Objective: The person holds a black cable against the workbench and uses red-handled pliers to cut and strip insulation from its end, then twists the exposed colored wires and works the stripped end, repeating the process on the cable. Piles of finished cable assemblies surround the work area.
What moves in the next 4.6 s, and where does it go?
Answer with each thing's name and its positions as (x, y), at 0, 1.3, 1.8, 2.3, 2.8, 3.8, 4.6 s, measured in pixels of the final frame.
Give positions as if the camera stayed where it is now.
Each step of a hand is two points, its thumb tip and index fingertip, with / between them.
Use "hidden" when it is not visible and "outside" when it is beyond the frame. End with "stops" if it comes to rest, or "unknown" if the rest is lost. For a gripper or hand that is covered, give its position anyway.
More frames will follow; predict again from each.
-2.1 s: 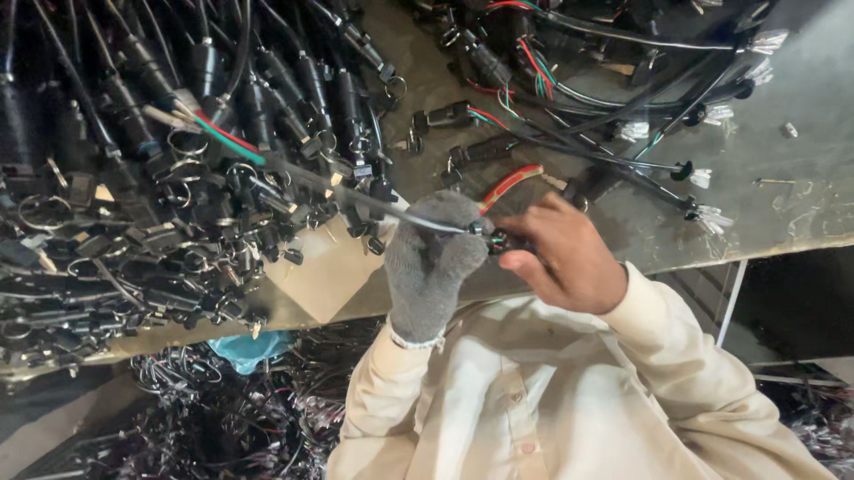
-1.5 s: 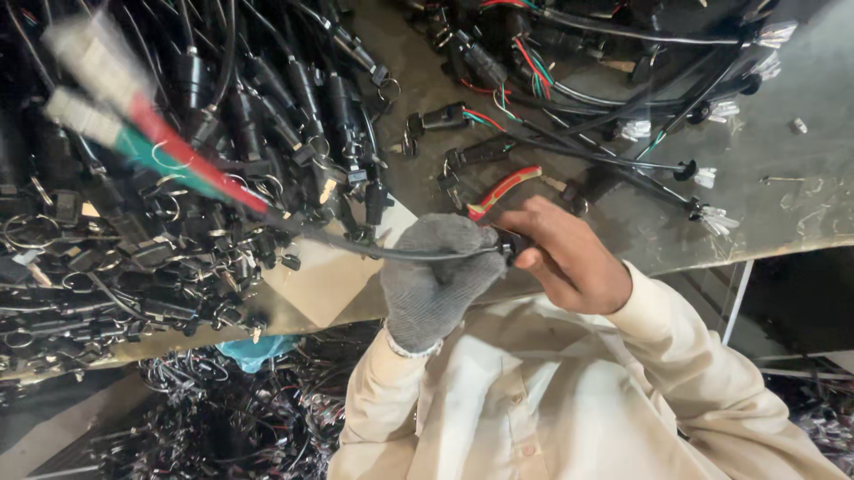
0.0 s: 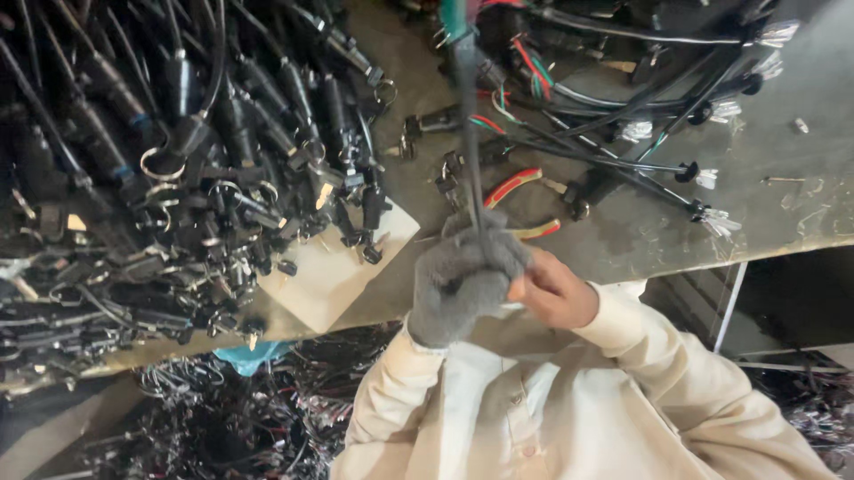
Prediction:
red-handled pliers: (504, 203) (510, 248) (508, 251) (521, 253) (513, 253) (507, 212) (507, 212)
black ignition switch with cable: (472, 167) (551, 189) (516, 165) (537, 148) (550, 157) hidden hidden
black ignition switch with cable: (547, 148) (547, 148) (547, 148) (547, 148) (547, 148) (545, 141) (593, 62)
left hand: (506, 282)/(513, 274) (493, 313)/(476, 240) (497, 283)/(445, 216) (482, 255)/(447, 218) (493, 287)/(468, 213) unknown
right hand: (514, 288)/(484, 250) (475, 243)/(529, 226) (511, 254)/(504, 215) (519, 250)/(536, 234) (478, 236)/(504, 218) (541, 158)/(557, 115) (640, 67)/(625, 51)

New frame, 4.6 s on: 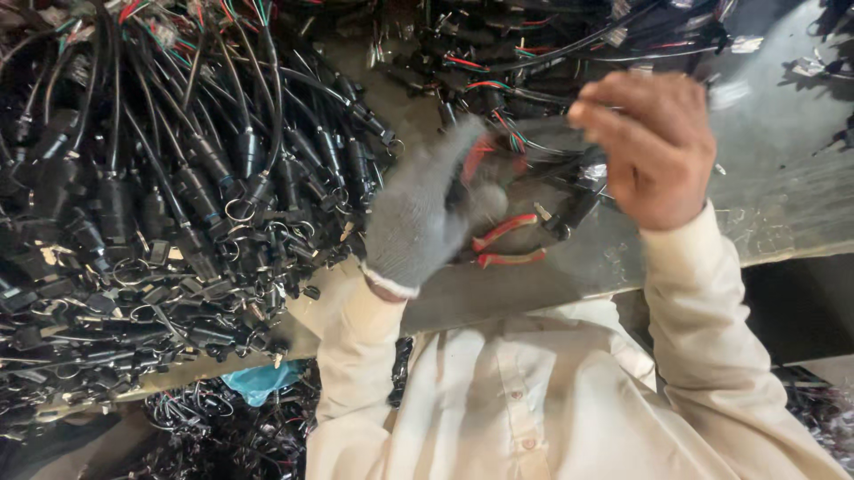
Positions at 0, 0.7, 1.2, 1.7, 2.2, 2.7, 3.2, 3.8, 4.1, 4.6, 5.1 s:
black ignition switch with cable: (547, 133) (512, 181) (531, 287) (446, 269) (573, 288) (625, 245) (415, 202) (372, 250) (369, 300) (403, 352) (376, 297)
left hand: (490, 201)/(465, 146) (486, 276)/(491, 248) (499, 270)/(498, 234) (397, 247)/(439, 220) (588, 296)/(593, 281) (577, 293)/(582, 281) (468, 228)/(474, 206) (482, 261)/(459, 238) (488, 261)/(466, 254) (487, 291)/(458, 281) (486, 269)/(460, 254)
right hand: (593, 128)/(578, 117) (541, 219)/(502, 208) (542, 332)/(500, 332) (494, 275)/(516, 276) (608, 265)/(556, 266) (761, 202)/(686, 229) (500, 249)/(476, 211) (506, 257)/(494, 223) (502, 256)/(493, 223) (487, 260)/(483, 230) (498, 271)/(485, 226)

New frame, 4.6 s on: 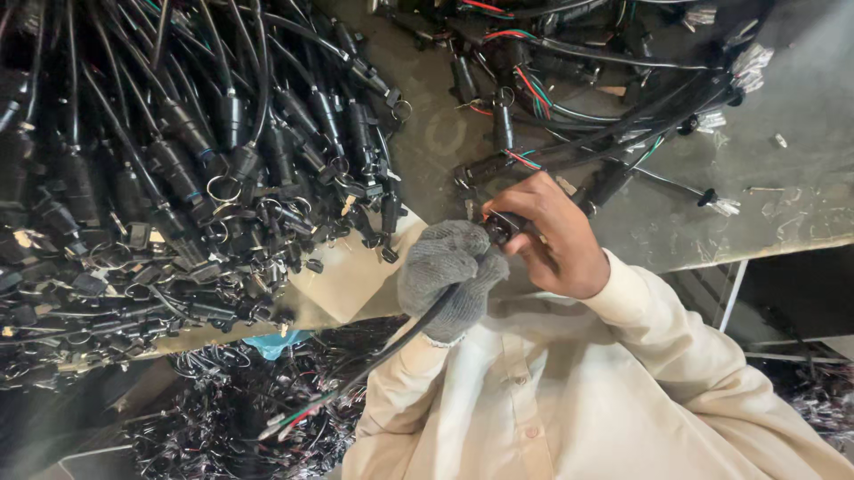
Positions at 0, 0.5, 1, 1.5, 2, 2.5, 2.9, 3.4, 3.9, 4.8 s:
red-handled pliers: (518, 236) (518, 236) (518, 236) (518, 236) (518, 236) (491, 233) (535, 192) (516, 250) (510, 258) (517, 283)
black ignition switch with cable: (407, 336) (377, 280) (368, 249) (376, 226) (429, 250) (393, 152) (472, 154) (544, 155) (529, 151) (532, 152)
left hand: (499, 270)/(468, 260) (498, 247)/(471, 230) (496, 247)/(476, 201) (509, 262)/(506, 214) (495, 276)/(497, 265) (445, 232)/(452, 201) (480, 261)/(476, 230) (513, 301)/(490, 232) (504, 273)/(457, 215) (479, 261)/(455, 216)
right hand: (500, 237)/(498, 204) (511, 249)/(499, 202) (507, 245)/(498, 208) (511, 246)/(489, 235) (498, 283)/(469, 267) (496, 276)/(506, 212) (576, 204)/(558, 174) (495, 240)/(513, 200) (517, 251)/(509, 211) (505, 262)/(515, 237)

